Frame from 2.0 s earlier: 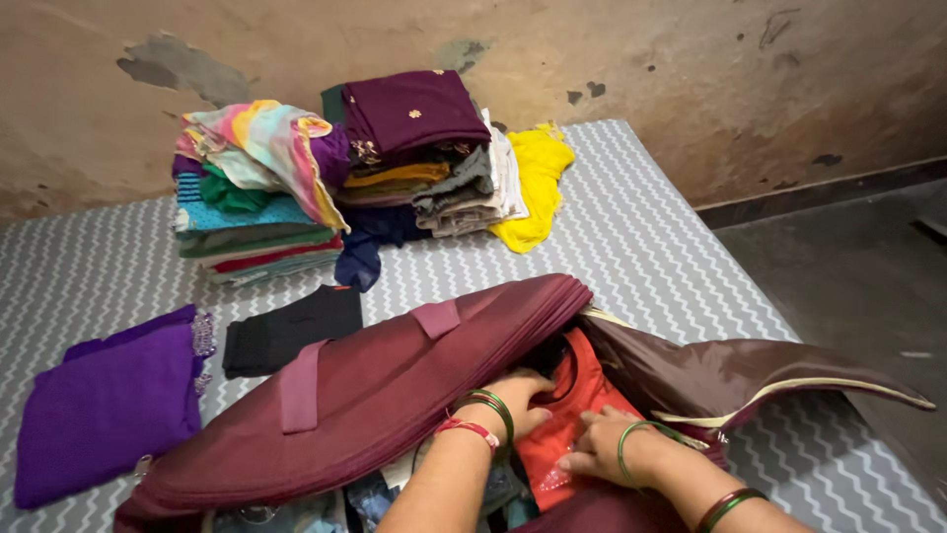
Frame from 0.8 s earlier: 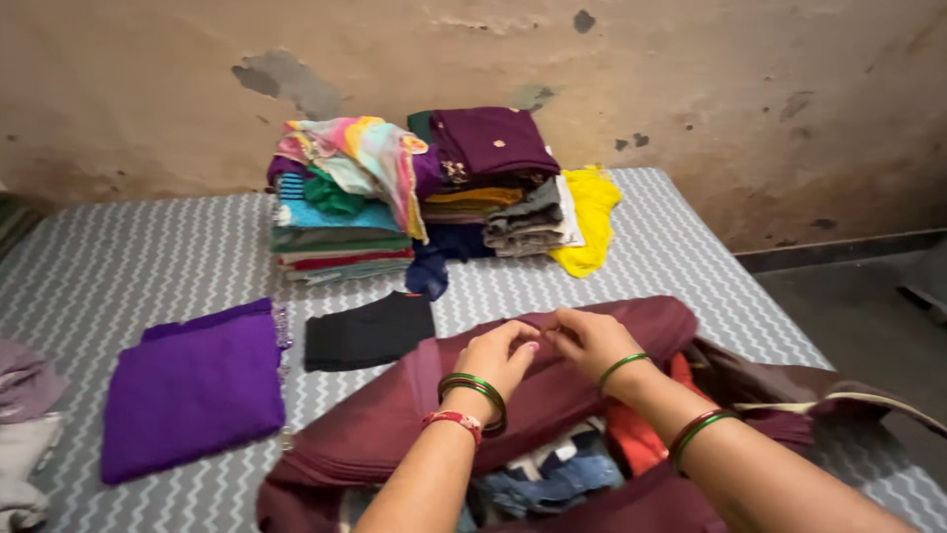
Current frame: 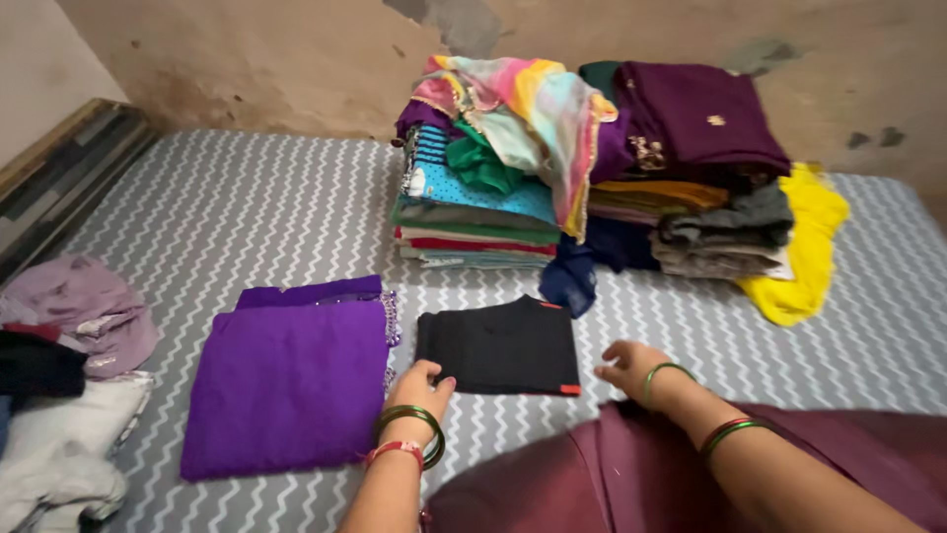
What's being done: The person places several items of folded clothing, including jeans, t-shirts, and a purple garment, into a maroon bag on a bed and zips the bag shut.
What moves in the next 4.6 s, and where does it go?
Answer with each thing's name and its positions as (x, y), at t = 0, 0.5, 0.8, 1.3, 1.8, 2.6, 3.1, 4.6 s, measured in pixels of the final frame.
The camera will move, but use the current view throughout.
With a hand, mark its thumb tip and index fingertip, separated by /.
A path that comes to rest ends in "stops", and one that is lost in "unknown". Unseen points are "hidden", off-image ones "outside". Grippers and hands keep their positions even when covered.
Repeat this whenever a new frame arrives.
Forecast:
maroon duffel bag: (725, 496) (725, 496) (725, 496) (725, 496) (725, 496) (725, 496) (615, 509) (767, 504)
folded black garment: (499, 348) (504, 357) (503, 359) (541, 332) (843, 479) outside outside outside
left hand: (452, 380)/(435, 367) (441, 365)/(404, 354) (450, 374)/(431, 368) (464, 336)/(449, 317) (716, 435)/(693, 387) outside (929, 448)/(910, 431) outside
right hand: (596, 371)/(606, 357) (563, 363)/(585, 347) (559, 360)/(574, 352) (618, 344)/(619, 296) (899, 507)/(877, 491) outside outside outside

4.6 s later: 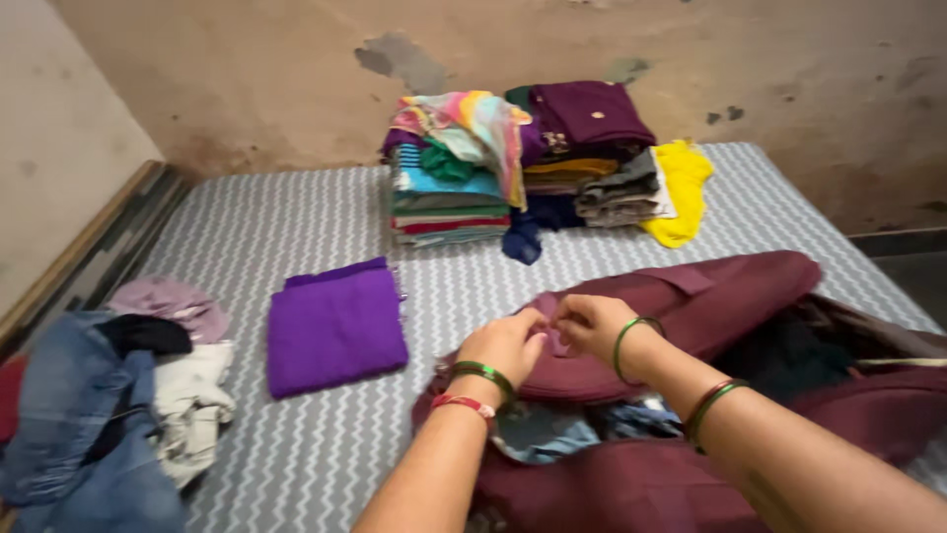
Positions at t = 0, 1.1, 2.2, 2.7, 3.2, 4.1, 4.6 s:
plain purple garment: (336, 332) (374, 338) (355, 321) (353, 313) (406, 311) (561, 305) (608, 390)
left hand: (542, 337)/(543, 321) (326, 371)/(307, 381) (374, 343)/(331, 335) (336, 298)/(328, 297) (370, 249)/(387, 236) (459, 195)/(491, 195) (524, 348)/(508, 344)
right hand: (560, 328)/(556, 329) (418, 344)/(421, 339) (419, 355)/(423, 351) (417, 344)/(420, 342) (448, 279)/(467, 240) (638, 286)/(590, 293) (648, 347)/(637, 361)

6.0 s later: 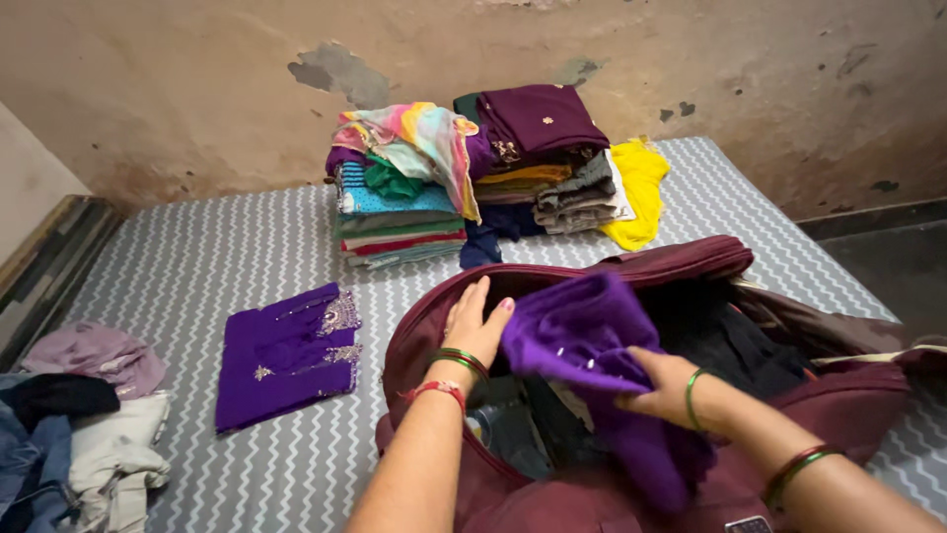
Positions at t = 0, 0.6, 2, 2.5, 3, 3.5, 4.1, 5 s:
plain purple garment: (607, 370) (570, 439) (577, 439) (582, 431) (576, 455) (576, 443) stops
purple embroidered garment: (287, 357) (287, 357) (287, 357) (287, 357) (287, 357) (287, 357) (287, 357) (330, 356)
left hand: (509, 304)/(482, 277) (536, 404)/(493, 367) (491, 425)/(468, 438) (491, 395)/(470, 407) (502, 398)/(481, 373) (525, 450)/(497, 445) (379, 358)/(380, 359) (275, 360)/(274, 377)
right hand: (615, 402)/(615, 357) (540, 401)/(547, 401) (658, 405)/(676, 390) (651, 413)/(650, 392) (647, 478)/(679, 475) (642, 403)/(658, 399) (501, 352)/(512, 347) (409, 339)/(416, 346)

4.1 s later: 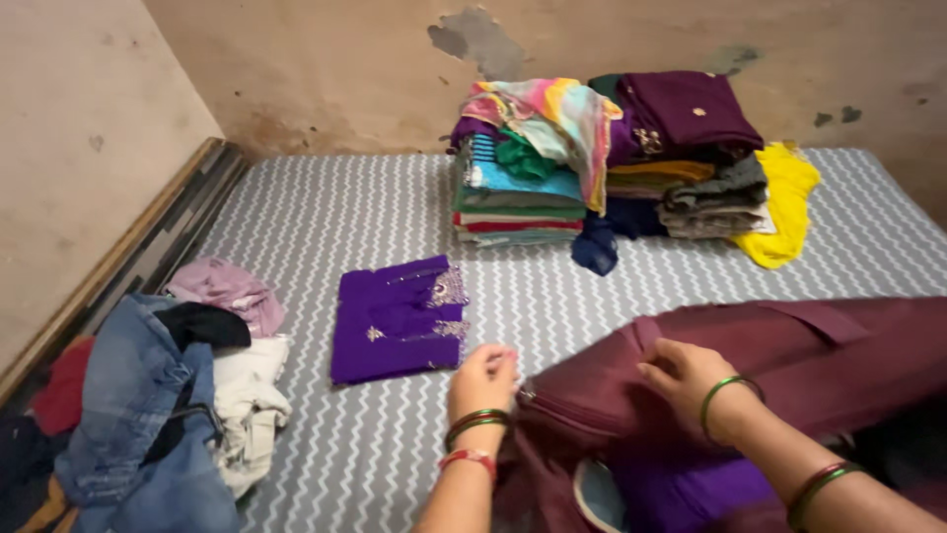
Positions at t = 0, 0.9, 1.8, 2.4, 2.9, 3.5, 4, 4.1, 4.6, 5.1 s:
maroon duffel bag: (732, 437) (732, 437) (732, 437) (732, 437) (732, 437) (732, 437) (654, 439) (663, 440) (644, 427) (640, 426)
purple embroidered garment: (398, 320) (419, 332) (462, 305) (621, 383) (809, 458) (687, 460) (741, 465) (760, 460) (768, 408) (792, 403)
left hand: (512, 355)/(508, 354) (371, 331)/(366, 347) (454, 277)/(467, 258) (613, 299)/(609, 256) (836, 387)/(829, 355) (866, 391)/(848, 299) (826, 273)/(826, 247) (814, 265)/(816, 242) (718, 271)/(717, 269) (736, 318)/(740, 293)
right hand: (643, 369)/(652, 365) (521, 334)/(526, 342) (514, 304)/(504, 240) (638, 334)/(620, 296) (831, 417)/(801, 398) (778, 436)/(756, 411) (804, 433)/(778, 426) (808, 438)/(784, 427) (816, 359)/(800, 341) (858, 343)/(873, 318)

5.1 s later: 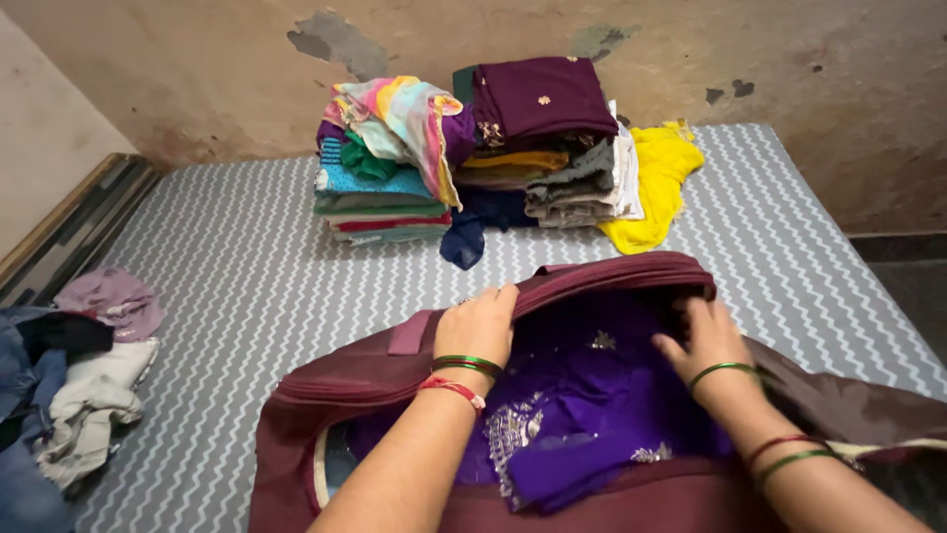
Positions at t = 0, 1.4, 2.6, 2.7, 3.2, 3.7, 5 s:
maroon duffel bag: (518, 422) (507, 405) (503, 401) (503, 397) (523, 390) (573, 392) (587, 409)
purple embroidered garment: (592, 403) (614, 381) stops
left hand: (505, 321)/(507, 296) (571, 460)/(545, 443) (556, 428)/(549, 421) (549, 424)/(542, 419) (548, 420)/(536, 427) outside/(517, 530) (635, 396)/(650, 315)
right hand: (657, 341)/(679, 313) (605, 471)/(604, 434) (867, 388)/(859, 397) (893, 361)/(897, 366) (711, 316)/(758, 288) (577, 455)/(581, 430) (725, 332)/(720, 313)

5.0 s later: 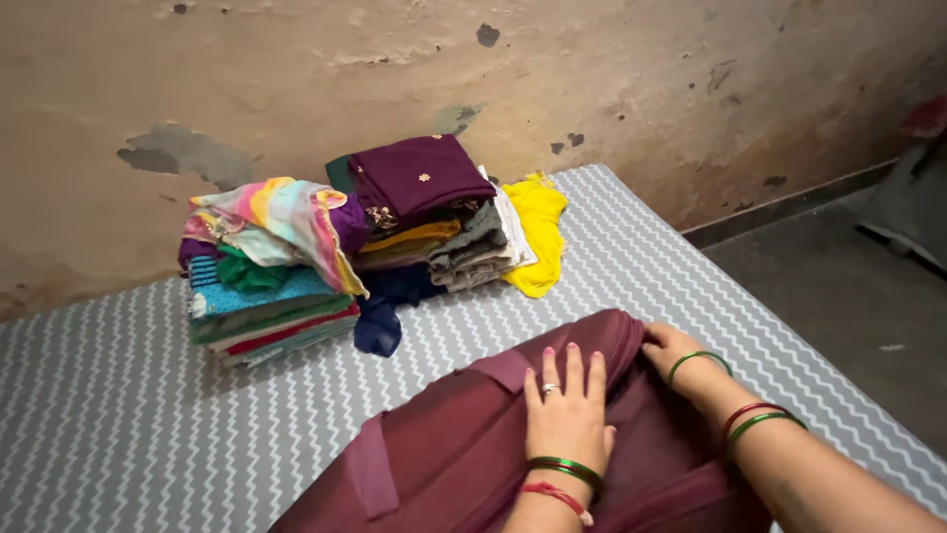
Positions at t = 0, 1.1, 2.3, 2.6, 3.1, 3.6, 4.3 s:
left hand: (606, 435)/(596, 354) (539, 378)/(578, 338) (551, 389)/(594, 353) (539, 385)/(585, 342) (525, 373)/(569, 323) (527, 380)/(571, 329) (529, 382)/(573, 334)
right hand: (645, 344)/(635, 329) (629, 364)/(623, 360) (660, 335)/(652, 334) (665, 341)/(664, 336) (657, 339)/(648, 324) (637, 362)/(623, 354) (646, 332)/(640, 337)

